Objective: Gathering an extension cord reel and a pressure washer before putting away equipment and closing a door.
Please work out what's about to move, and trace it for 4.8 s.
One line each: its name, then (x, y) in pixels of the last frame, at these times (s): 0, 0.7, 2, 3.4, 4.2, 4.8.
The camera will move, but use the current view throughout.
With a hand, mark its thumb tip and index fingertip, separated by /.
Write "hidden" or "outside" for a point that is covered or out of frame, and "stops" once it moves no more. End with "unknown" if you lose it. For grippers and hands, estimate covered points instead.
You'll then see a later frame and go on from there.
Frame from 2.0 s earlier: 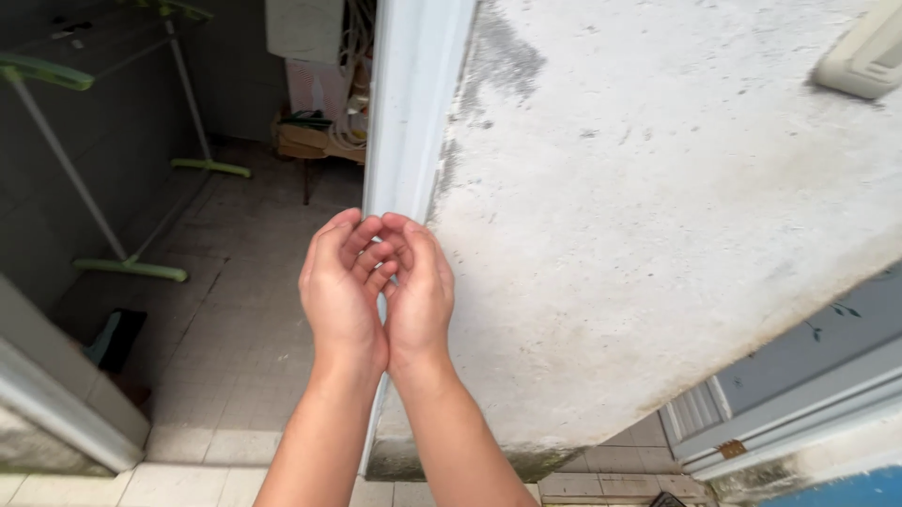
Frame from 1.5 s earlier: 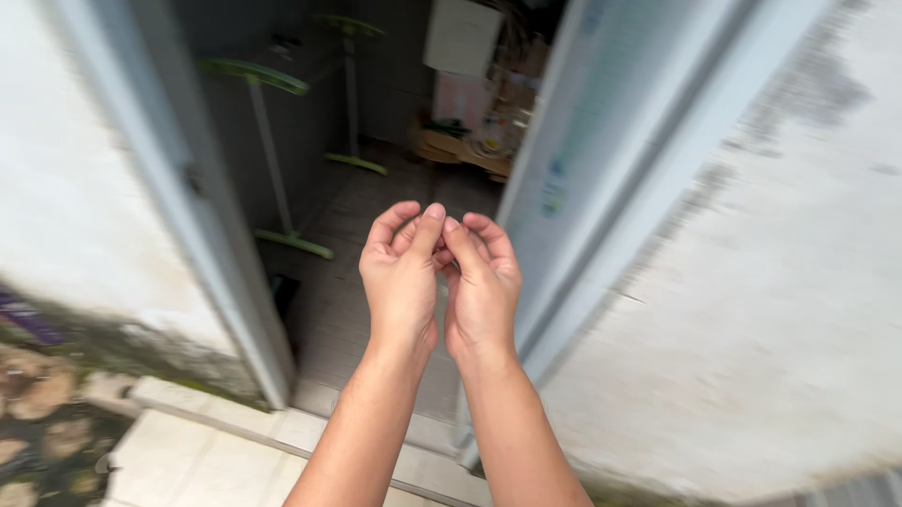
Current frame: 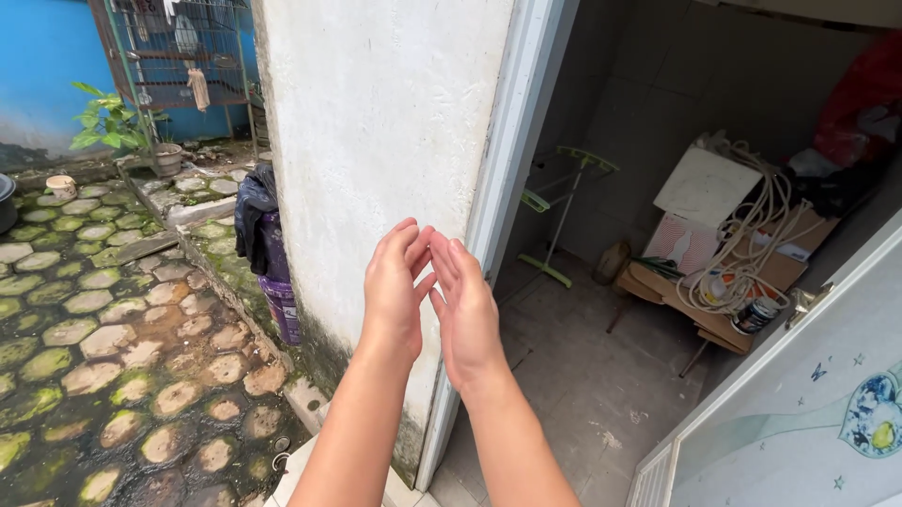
left hand: (406, 231)/(414, 219) (427, 239)/(422, 225) (426, 257)/(452, 251) (545, 366)/(519, 307) (599, 361)/(613, 352) (601, 340)/(595, 315)
right hand: (462, 244)/(435, 233) (463, 272)/(418, 259) (514, 250)/(447, 254) (649, 369)/(557, 323) (694, 377)/(661, 374) (673, 368)/(633, 352)

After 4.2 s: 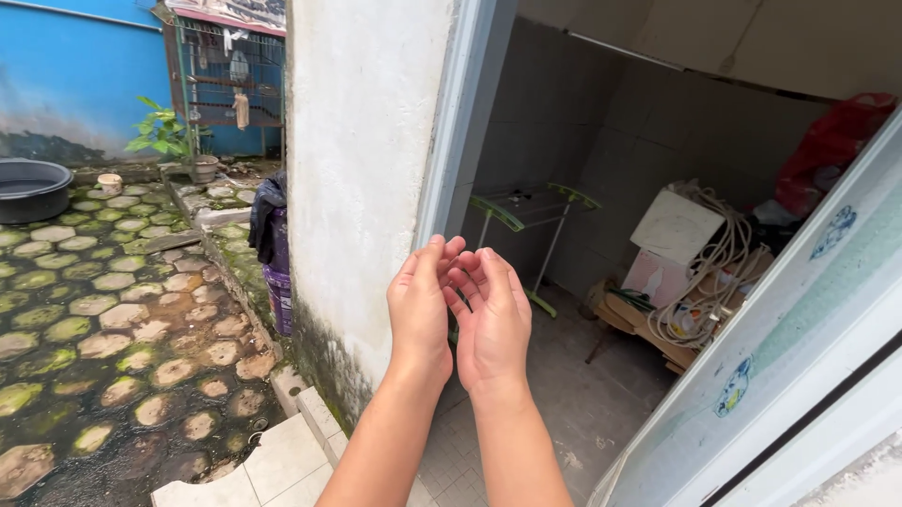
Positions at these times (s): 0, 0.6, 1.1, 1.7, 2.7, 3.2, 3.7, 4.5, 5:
left hand: (434, 241)/(452, 245) (457, 249)/(465, 242) (440, 232)/(433, 229) (461, 260)/(484, 266) outside unknown
right hand: (490, 255)/(476, 258) (491, 260)/(475, 256) (457, 234)/(424, 240) (475, 270)/(464, 269) outside unknown

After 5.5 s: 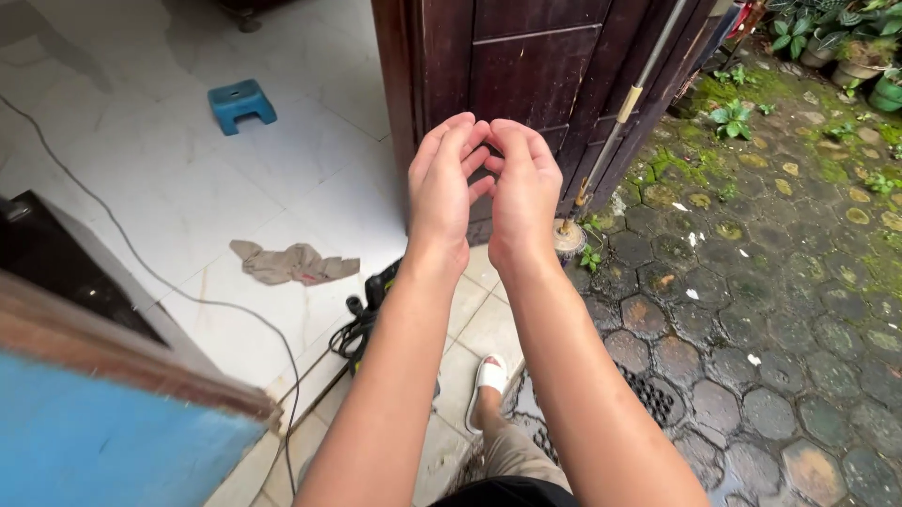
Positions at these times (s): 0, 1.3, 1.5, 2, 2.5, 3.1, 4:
mop with yellow grip and round head: (627, 107) (627, 107) (627, 107) (619, 98) (657, 90) (720, 80) (781, 124)
dark brown wooden door: (543, 77) (543, 77) (543, 77) (543, 77) (543, 77) outside outside
left hand: (459, 125)/(469, 117) outside outside outside outside outside outside
right hand: (502, 127)/(491, 125) outside outside outside outside outside outside/(868, 19)

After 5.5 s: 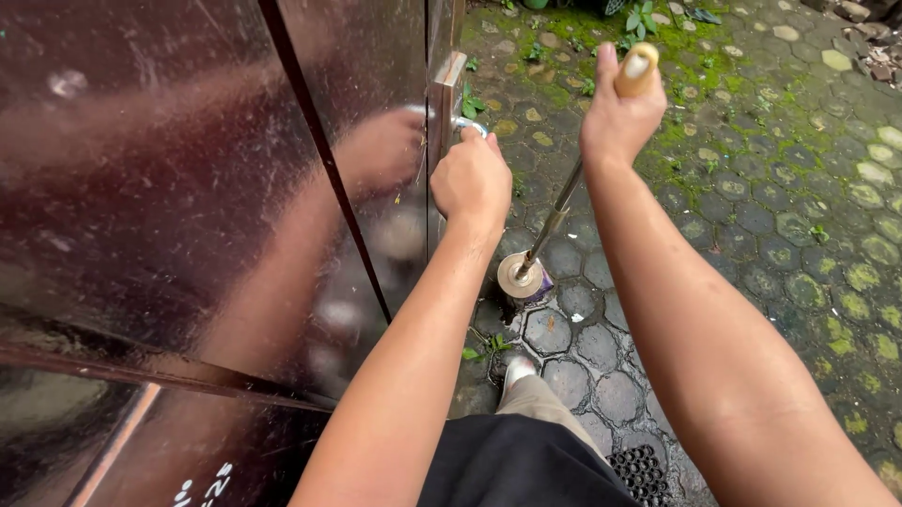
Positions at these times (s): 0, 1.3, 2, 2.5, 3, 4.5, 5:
mop with yellow grip and round head: (567, 194) (524, 238) (594, 255) (643, 329) (660, 374) (612, 397) (499, 483)
dark brown wooden door: (225, 232) (295, 326) (496, 447) outside outside outside outside
left hand: (490, 134)/(474, 148) (491, 136)/(472, 157) (645, 210)/(610, 252) (836, 359)/(791, 405) outside (506, 360)/(462, 364) (384, 456)/(331, 474)
right hand: (609, 45)/(612, 67) (514, 124)/(518, 135) (582, 186)/(585, 176) (613, 258)/(615, 241) (614, 344)/(611, 317) (502, 392)/(489, 388) outside/(341, 499)

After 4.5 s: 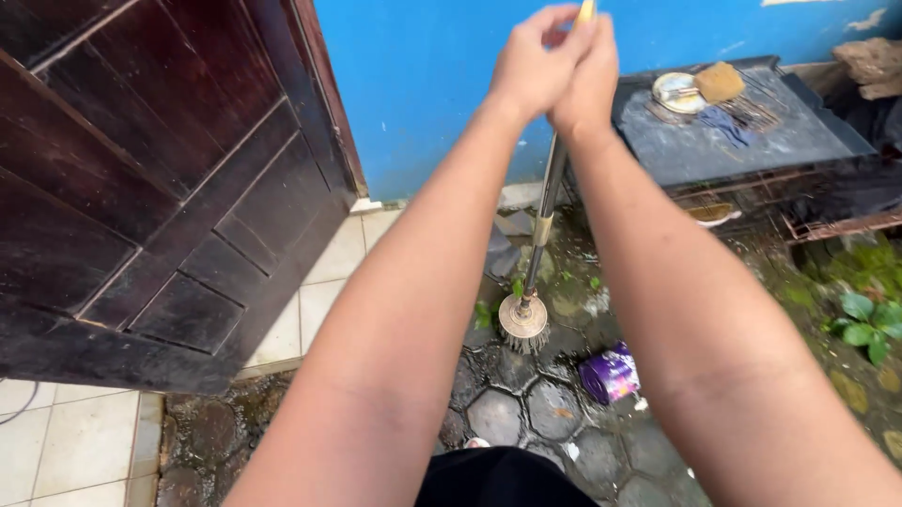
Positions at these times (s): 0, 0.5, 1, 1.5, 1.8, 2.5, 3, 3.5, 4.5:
mop with yellow grip and round head: (550, 190) (481, 81) (482, 38) (491, 56) (488, 36) (481, 47) (481, 47) hidden hidden
left hand: (591, 26)/(581, 14) outside outside outside outside (334, 44)/(313, 52) outside outside outside
right hand: (565, 17)/(564, 22) outside outside outside outside (306, 44)/(318, 67) outside outside outside

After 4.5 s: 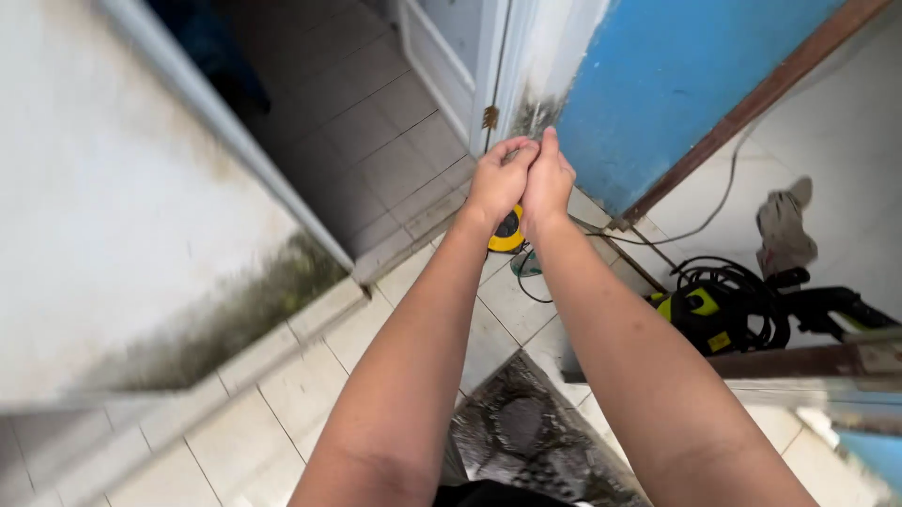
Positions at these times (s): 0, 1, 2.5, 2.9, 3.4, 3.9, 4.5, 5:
dark brown wooden door: (803, 369) (803, 369) (803, 369) outside outside (765, 502) stops
green and black pressure washer: (712, 317) (712, 317) (712, 317) (712, 317) (712, 317) (712, 317) (734, 321) (717, 321)
left hand: (534, 140)/(531, 135) (901, 96)/(890, 100) outside outside (867, 268)/(859, 263) (847, 286)/(810, 303) (778, 280)/(752, 294) (784, 290)/(760, 307)
right hand: (552, 124)/(525, 135) outside (779, 287)/(760, 329) (797, 275)/(877, 341) (777, 315)/(809, 360) (807, 303)/(808, 341) (764, 306)/(750, 332) (740, 300)/(717, 320)

